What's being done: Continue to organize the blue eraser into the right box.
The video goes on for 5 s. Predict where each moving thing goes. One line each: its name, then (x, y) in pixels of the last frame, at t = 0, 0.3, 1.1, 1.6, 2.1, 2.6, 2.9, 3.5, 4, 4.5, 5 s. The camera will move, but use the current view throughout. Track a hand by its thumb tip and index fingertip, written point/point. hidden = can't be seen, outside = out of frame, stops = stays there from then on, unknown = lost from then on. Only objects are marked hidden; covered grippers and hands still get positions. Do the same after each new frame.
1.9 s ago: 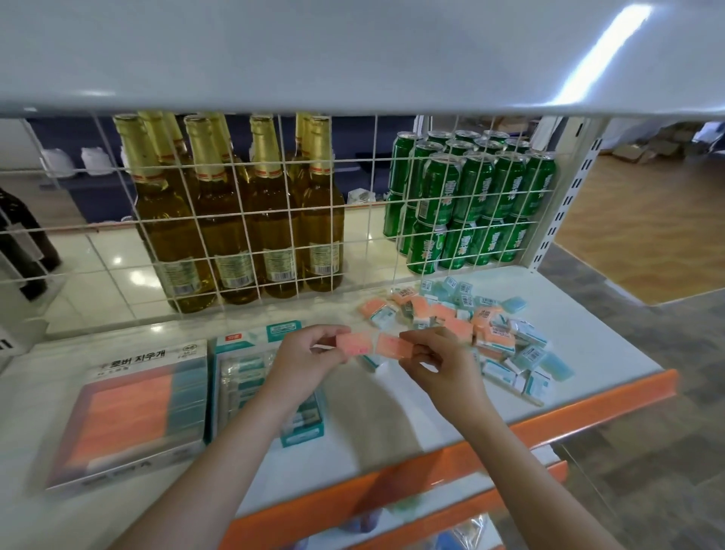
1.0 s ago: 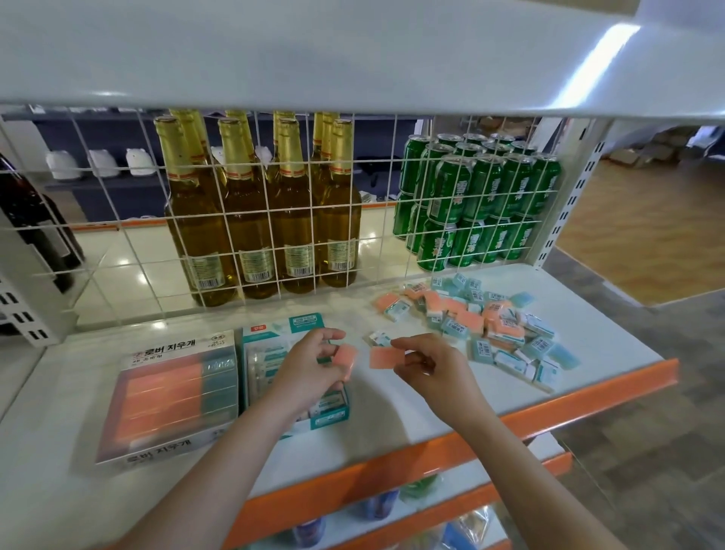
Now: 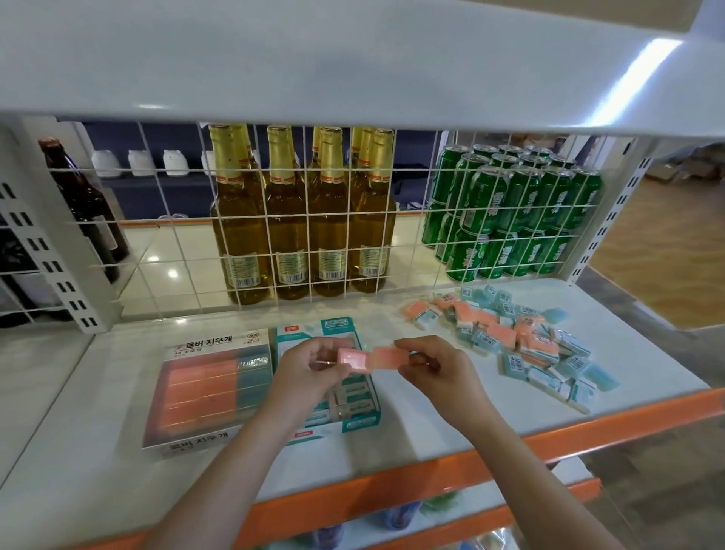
orange eraser: (352, 359) (284, 359) (179, 422) (180, 425) (179, 424) (173, 431) (180, 430) hidden hidden hidden hidden
orange eraser: (390, 357) (354, 357) (236, 408) (220, 418) (214, 421) (214, 423) (213, 423) hidden hidden hidden hidden
white eraser in teal sleeve: (412, 352) (412, 352) (412, 352) (412, 352) (412, 352) (412, 352) (412, 352) (412, 352) (412, 352) (430, 348) (477, 336)
left hand: (349, 364)/(354, 344) (282, 359)/(282, 341) (187, 411)/(179, 407) (186, 410)/(177, 419) (183, 410)/(187, 404) (187, 425)/(200, 411) (198, 428)/(197, 422) (258, 387)/(267, 366) (349, 378)/(351, 364) (370, 348)/(372, 336) (421, 323)/(418, 303)
right hand: (401, 367)/(395, 344) (366, 364)/(359, 342) (244, 398)/(236, 387) (227, 410)/(218, 406) (213, 430)/(219, 424) (216, 424)/(216, 408) (215, 425)/(215, 414) (320, 370)/(312, 364) (418, 359)/(431, 338) (439, 353)/(444, 356) (483, 342)/(488, 326)

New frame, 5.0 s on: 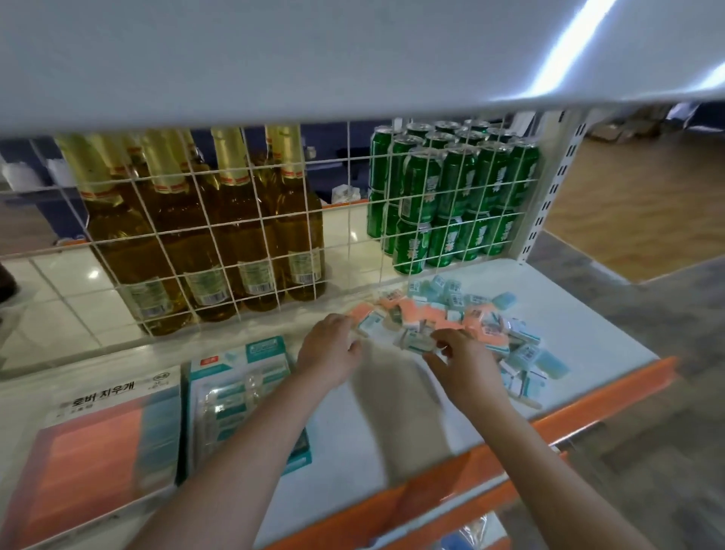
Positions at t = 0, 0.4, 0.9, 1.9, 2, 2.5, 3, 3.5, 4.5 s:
white eraser in teal sleeve: (418, 341) (431, 341) (422, 346) (380, 365) (379, 365) (370, 374) (369, 387) (363, 378) (354, 377)
white eraser in teal sleeve: (370, 323) (378, 320) (361, 356) (321, 378) (316, 378) (312, 384) (312, 390) (317, 394) (292, 390)
left hand: (359, 332)/(356, 309) (376, 335)/(381, 314) (361, 358)/(360, 346) (306, 366)/(313, 344) (301, 363)/(307, 342) (305, 377)/(308, 350) (305, 381)/(308, 354) (313, 387)/(313, 362) (291, 391)/(281, 378)
right hand: (426, 346)/(431, 327) (439, 344)/(442, 326) (431, 350)/(433, 335) (395, 375)/(390, 352) (394, 377)/(389, 354) (395, 383)/(382, 360) (379, 369)/(389, 381) (379, 367)/(375, 357) (368, 396)/(363, 368)

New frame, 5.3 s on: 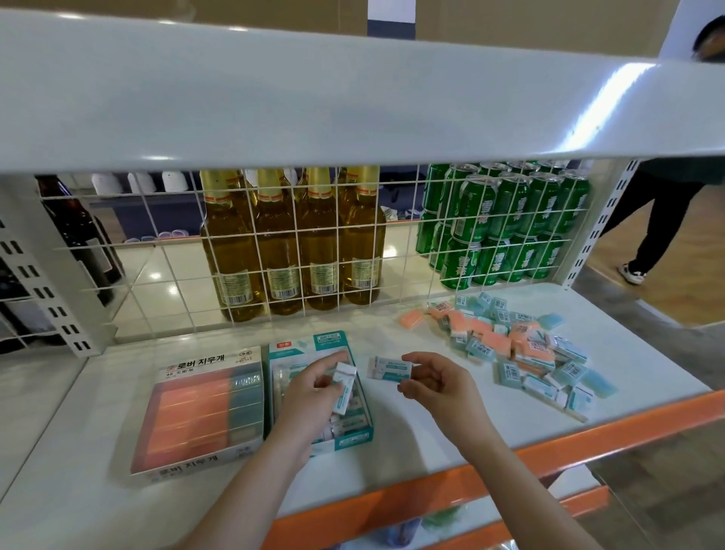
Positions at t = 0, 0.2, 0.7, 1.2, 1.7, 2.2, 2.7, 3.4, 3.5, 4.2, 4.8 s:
white eraser in teal sleeve: (391, 369) (393, 367) (378, 367) (344, 355) (343, 358) (340, 360) (333, 360) stops
white eraser in teal sleeve: (343, 387) (347, 388) (309, 372) (298, 366) (307, 367) (302, 367) (300, 366) stops
left hand: (342, 383)/(349, 349) (339, 376)/(339, 363) (300, 368)/(305, 345) (291, 357)/(287, 340) (309, 366)/(310, 345) (305, 364)/(302, 360) (308, 365)/(304, 343) (305, 361)/(303, 340) (302, 358)/(302, 338) (416, 370)/(420, 354) (466, 355)/(466, 334)
right hand: (402, 386)/(401, 362) (405, 382)/(404, 360) (389, 380)/(387, 359) (354, 360)/(351, 341) (355, 356)/(350, 341) (350, 355)/(343, 341) (340, 351)/(335, 344) (339, 350)/(338, 350) (349, 343)/(346, 341) (486, 368)/(488, 349) (506, 371)/(505, 361)

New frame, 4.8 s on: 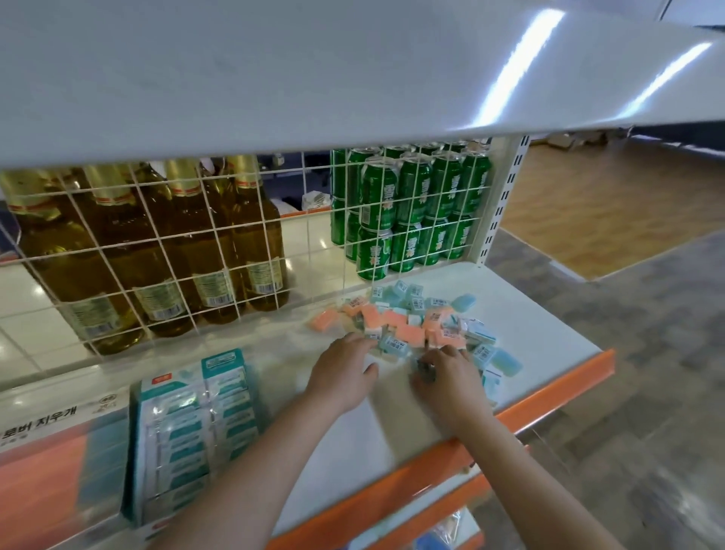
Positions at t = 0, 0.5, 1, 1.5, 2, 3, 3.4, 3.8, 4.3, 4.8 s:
blue eraser: (394, 347) (397, 347) (380, 350) (355, 355) (330, 371) (312, 391) (312, 419) (305, 396) (298, 398) (188, 402)
blue eraser: (426, 367) (428, 371) (422, 359) (399, 350) (376, 366) (358, 374) (363, 373) (346, 393) (337, 397) (285, 391)
left hand: (376, 356)/(377, 332) (393, 346)/(394, 325) (366, 342)/(367, 342) (335, 353)/(343, 342) (315, 378)/(325, 356) (306, 398)/(306, 358) (312, 393)/(306, 366) (291, 398)/(300, 370) (292, 406)/(295, 371) (195, 406)/(188, 381)
right hand: (418, 367)/(419, 354) (424, 372)/(428, 379) (443, 364)/(427, 347) (417, 356)/(405, 342) (394, 365)/(379, 352) (380, 371)/(364, 361) (385, 373)/(367, 361) (367, 386)/(351, 377) (355, 390)/(340, 380) (305, 382)/(290, 377)

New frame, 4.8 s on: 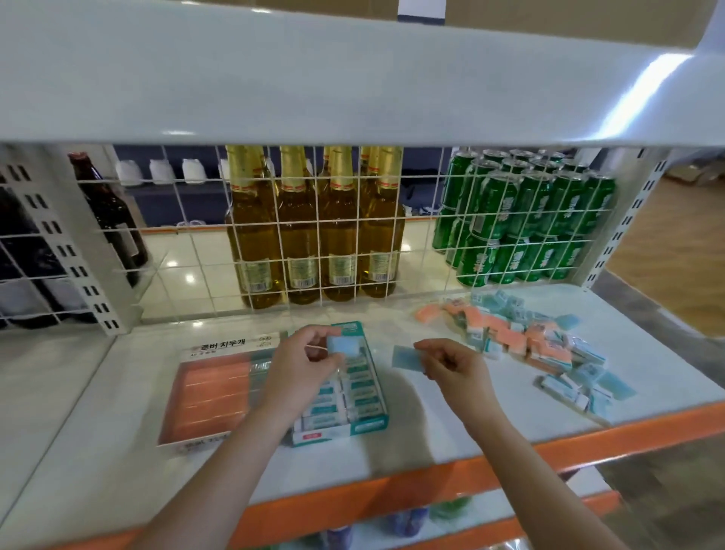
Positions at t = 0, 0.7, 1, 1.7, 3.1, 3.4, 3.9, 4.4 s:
blue eraser: (343, 346) (211, 370) (224, 370) (233, 369) hidden (235, 365) stops
blue eraser: (409, 358) (293, 361) (268, 361) (267, 362) hidden (265, 362) stops
left hand: (345, 352)/(346, 330) (208, 377)/(211, 358) (219, 376)/(225, 355) (220, 368)/(231, 351) (303, 343)/(308, 335) (374, 348)/(380, 339) (436, 353)/(441, 339) (467, 318)/(467, 306)
right hand: (424, 356)/(415, 347) (309, 352)/(293, 346) (280, 347)/(267, 344) (266, 356)/(263, 338) (359, 339)/(351, 332) (434, 358)/(422, 351) (518, 355)/(511, 343) (522, 339)/(514, 337)

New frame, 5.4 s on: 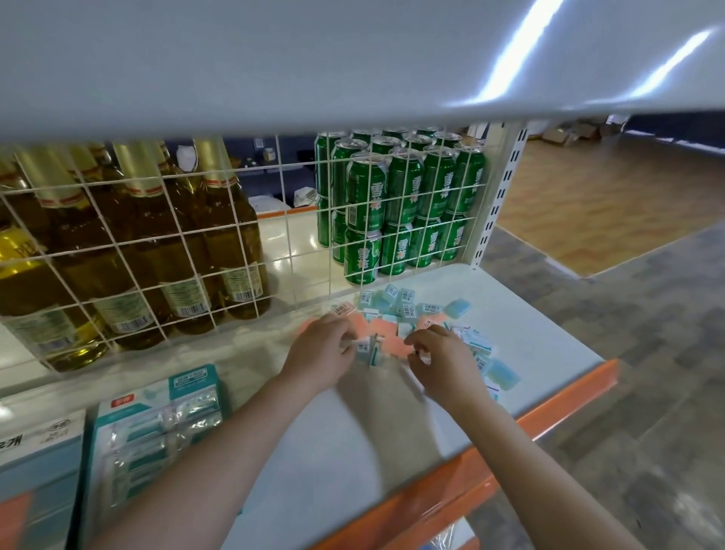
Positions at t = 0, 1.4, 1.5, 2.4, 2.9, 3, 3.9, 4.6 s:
orange eraser: (397, 346) (371, 390) (371, 390) (371, 390) (371, 390) (371, 390) hidden hidden
white eraser in teal sleeve: (375, 352) (357, 394) (356, 396) (321, 388) (309, 405) (314, 412) (301, 408) (291, 410)
white eraser in teal sleeve: hidden (415, 400) (414, 403) (374, 390) (355, 403) (353, 402) (354, 400) (348, 406)
left hand: (355, 339)/(356, 332) (353, 399)/(340, 379) (353, 402)/(340, 393) (308, 399)/(307, 376) (299, 406)/(298, 386) (297, 401)/(296, 394) (286, 406)/(287, 389) (272, 413)/(282, 378)
right hand: (414, 352)/(405, 338) (438, 403)/(427, 385) (440, 407)/(428, 394) (390, 403)/(390, 373) (374, 412)/(368, 399) (373, 412)/(367, 400) (385, 395)/(375, 382) (378, 398)/(364, 389)

